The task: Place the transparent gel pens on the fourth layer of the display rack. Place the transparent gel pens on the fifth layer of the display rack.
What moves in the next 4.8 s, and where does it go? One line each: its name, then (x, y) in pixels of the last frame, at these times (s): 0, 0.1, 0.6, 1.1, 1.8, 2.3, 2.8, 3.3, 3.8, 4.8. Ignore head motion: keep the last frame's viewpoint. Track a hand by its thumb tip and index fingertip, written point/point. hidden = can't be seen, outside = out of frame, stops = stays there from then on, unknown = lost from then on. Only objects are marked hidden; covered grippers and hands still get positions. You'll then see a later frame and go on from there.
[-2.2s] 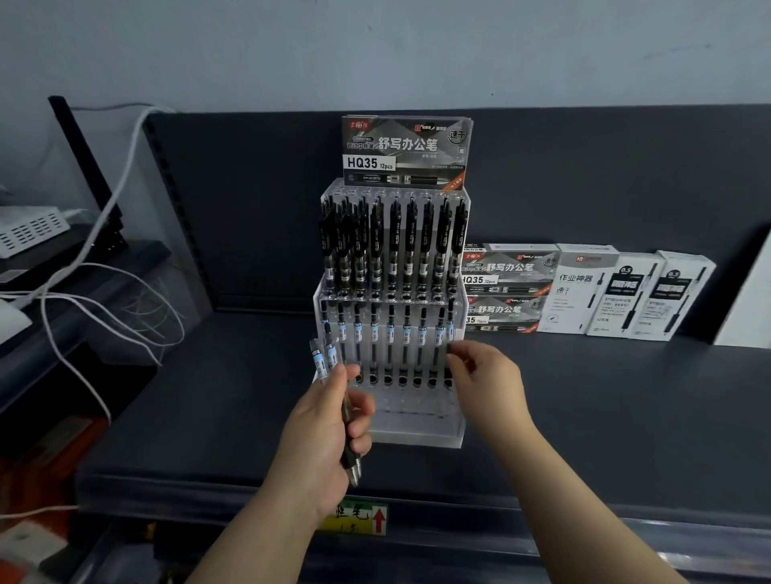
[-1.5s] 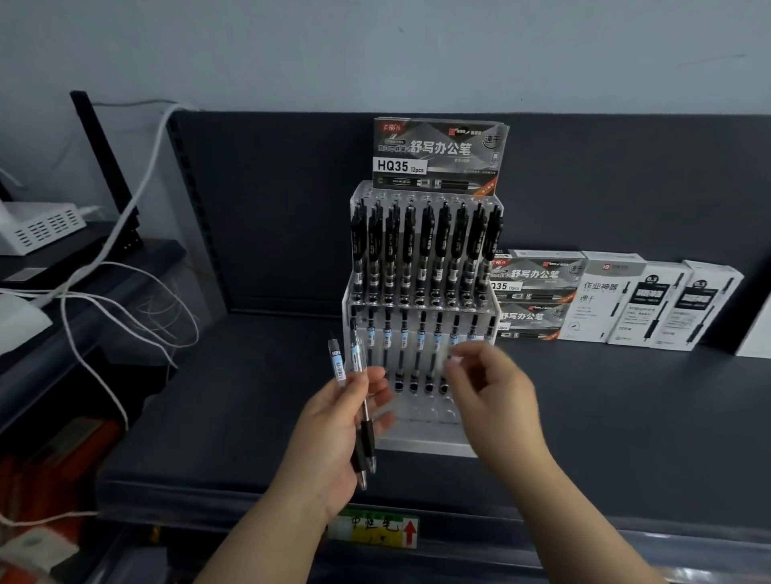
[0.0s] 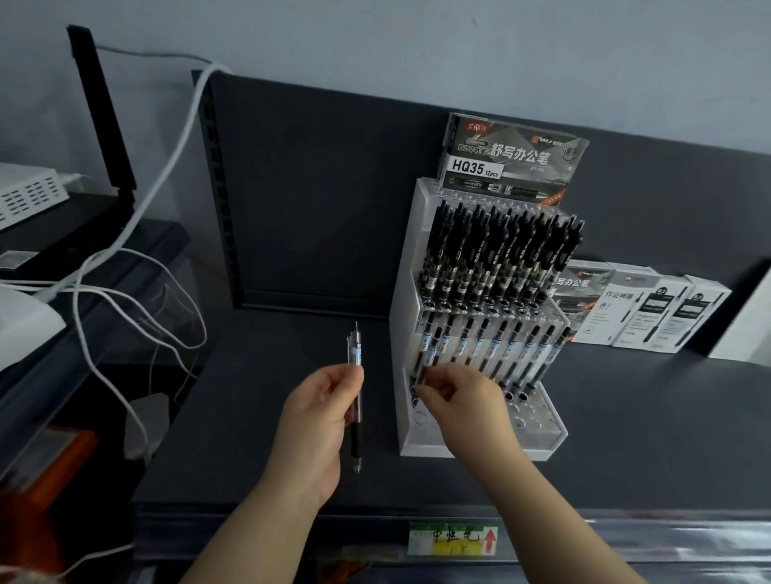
transparent gel pen with black grip: (355, 397) (369, 397) (470, 350) (444, 365) (454, 366) hidden hidden hidden hidden hidden
left hand: (361, 368)/(368, 366) (373, 368)/(379, 366) (407, 370)/(407, 353) (423, 403)/(409, 385) (432, 358)/(426, 350) outside outside outside outside outside
right hand: (421, 379)/(420, 377) (425, 381)/(430, 383) (452, 361)/(449, 358) (434, 375)/(431, 375) (483, 385)/(477, 375) outside outside outside outside outside

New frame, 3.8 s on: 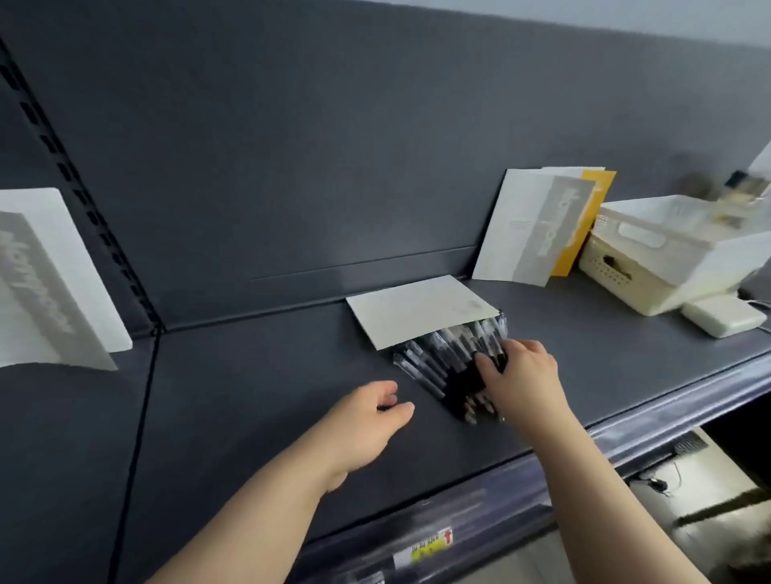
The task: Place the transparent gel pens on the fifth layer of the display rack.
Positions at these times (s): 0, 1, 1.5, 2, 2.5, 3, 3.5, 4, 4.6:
bunch of transparent gel pens: (453, 367) (479, 367) (417, 375) outside hidden hidden hidden hidden hidden
left hand: (408, 402)/(394, 377) (459, 371)/(449, 375) (416, 374)/(423, 373) outside unknown
right hand: (478, 354)/(495, 363) (515, 354)/(525, 348) (435, 372)/(427, 361) outside unknown

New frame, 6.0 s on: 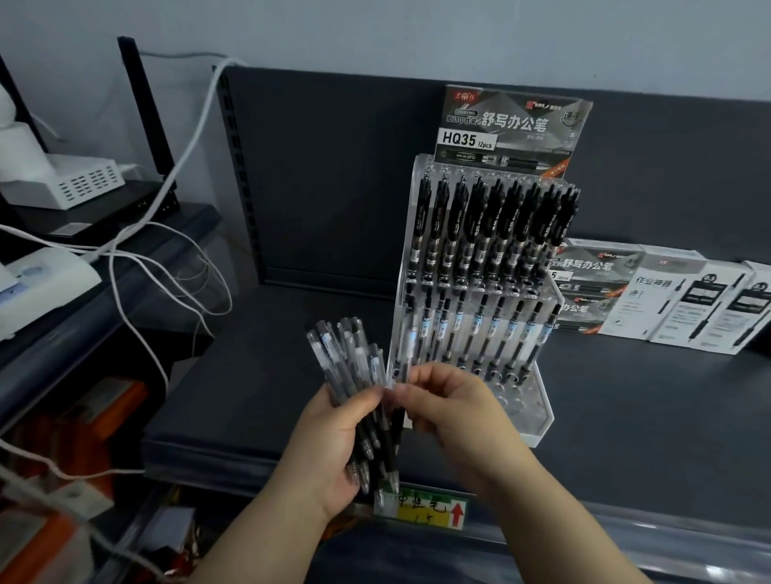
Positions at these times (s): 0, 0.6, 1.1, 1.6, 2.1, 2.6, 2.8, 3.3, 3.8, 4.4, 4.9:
bunch of transparent gel pens: (359, 403) (347, 397) (347, 397) (366, 391) (358, 394) (377, 397) (398, 399) (395, 392) (398, 385) (432, 390) (459, 393)
transparent gel pen with black grip: (399, 409) (455, 341) (455, 340) hidden hidden hidden hidden hidden hidden hidden hidden
transparent gel pen with black grip: hidden hidden hidden (444, 373) (474, 341) (478, 337) hidden hidden hidden hidden hidden
transparent gel pen with black grip: hidden hidden hidden hidden hidden hidden (427, 380) (471, 377) (508, 335) (522, 330) hidden
left hand: (386, 386)/(392, 371) (380, 383)/(381, 373) (386, 385)/(387, 375) (403, 377)/(404, 368) (390, 368)/(394, 375) (413, 385)/(412, 376) (438, 401)/(435, 372) (433, 388)/(431, 371) (426, 382)/(430, 375) (461, 387)/(462, 373) (491, 388)/(495, 368)
right hand: (393, 393)/(396, 393) (446, 350)/(449, 350) (443, 355)/(458, 354) (434, 375)/(434, 383) (472, 355)/(467, 353) (441, 360)/(449, 376) (410, 379)/(421, 396) (465, 360)/(462, 355) (494, 335)/(498, 327) (480, 360)/(492, 365) (493, 367)/(497, 373)

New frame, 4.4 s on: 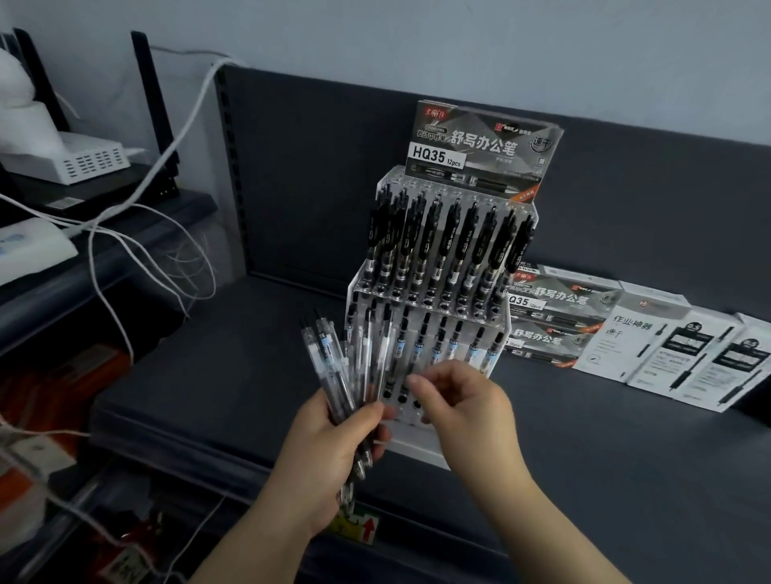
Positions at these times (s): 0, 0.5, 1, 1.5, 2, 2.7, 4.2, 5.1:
bunch of transparent gel pens: (351, 401) (377, 408) (351, 393) (355, 396) (366, 409) (396, 417) (375, 417) (415, 427)
transparent gel pen with black grip: hidden (421, 378) (452, 365) (444, 369) (448, 369) hidden hidden hidden
transparent gel pen with black grip: hidden hidden hidden hidden hidden (456, 392) (468, 373) hidden
left hand: (381, 402)/(385, 389) (411, 408)/(419, 388) (382, 383)/(387, 388) (386, 389)/(386, 397) (401, 403)/(401, 403) (437, 409)/(450, 400) (408, 402)/(419, 414) (455, 433)/(452, 415)
right hand: (405, 378)/(415, 384) (415, 387)/(415, 393) (453, 370)/(444, 367) (434, 379)/(442, 379) (444, 379)/(450, 381) (444, 394)/(434, 387) (457, 382)/(466, 397) (462, 386)/(469, 399)

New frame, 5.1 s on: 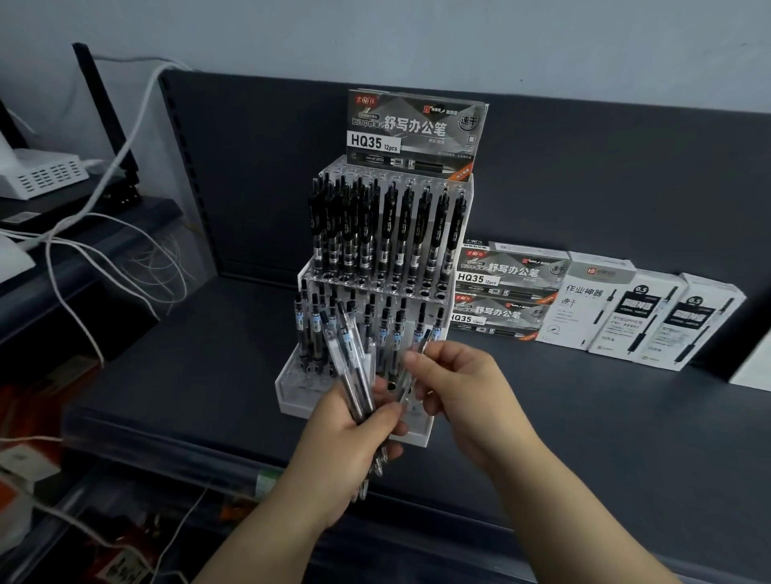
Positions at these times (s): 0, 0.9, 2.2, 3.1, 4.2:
bunch of transparent gel pens: (359, 401) (344, 387) (192, 385) (186, 398) (215, 380)
transparent gel pen with black grip: (413, 371) (433, 354) hidden hidden hidden
transparent gel pen with black grip: hidden hidden (300, 325) (285, 340) (285, 338)
left hand: (397, 403)/(394, 386) (376, 380)/(390, 381) (220, 379)/(226, 382) (205, 369)/(218, 386) (230, 364)/(245, 367)
right hand: (402, 358)/(408, 369) (427, 359)/(426, 364) (300, 313)/(301, 327) (273, 342)/(285, 347) (313, 322)/(318, 340)

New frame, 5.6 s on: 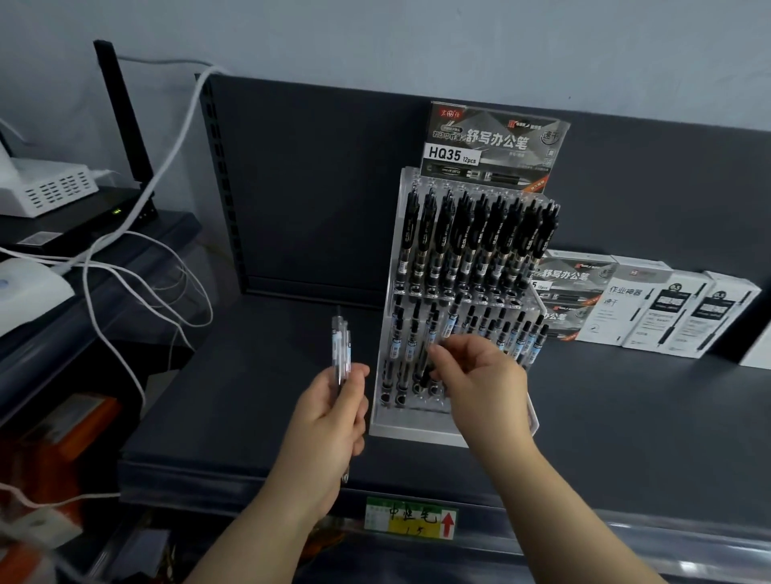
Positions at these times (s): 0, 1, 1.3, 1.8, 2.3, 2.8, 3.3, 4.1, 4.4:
bunch of transparent gel pens: (342, 388) (388, 389) (384, 386) (379, 396) hidden hidden hidden hidden hidden
transparent gel pen with black grip: hidden (406, 383) (444, 368) (447, 362) (470, 351) hidden hidden hidden hidden
transparent gel pen with black grip: hidden hidden hidden hidden (411, 398) (483, 372) (466, 364) stops
left hand: (357, 368)/(374, 371) (389, 374)/(413, 377) (387, 374)/(400, 368) (384, 382)/(387, 369) (414, 387)/(412, 369) (454, 383)/(465, 361) (418, 426)/(423, 407) (417, 438)/(419, 407) (418, 437)/(420, 407)
right hand: (432, 343)/(432, 348) (393, 389)/(381, 392) (441, 363)/(434, 379) (442, 364)/(440, 363) (435, 387)/(442, 389) (470, 372)/(478, 376) (446, 372)/(464, 384) (447, 374)/(478, 391) (445, 381)/(477, 393)

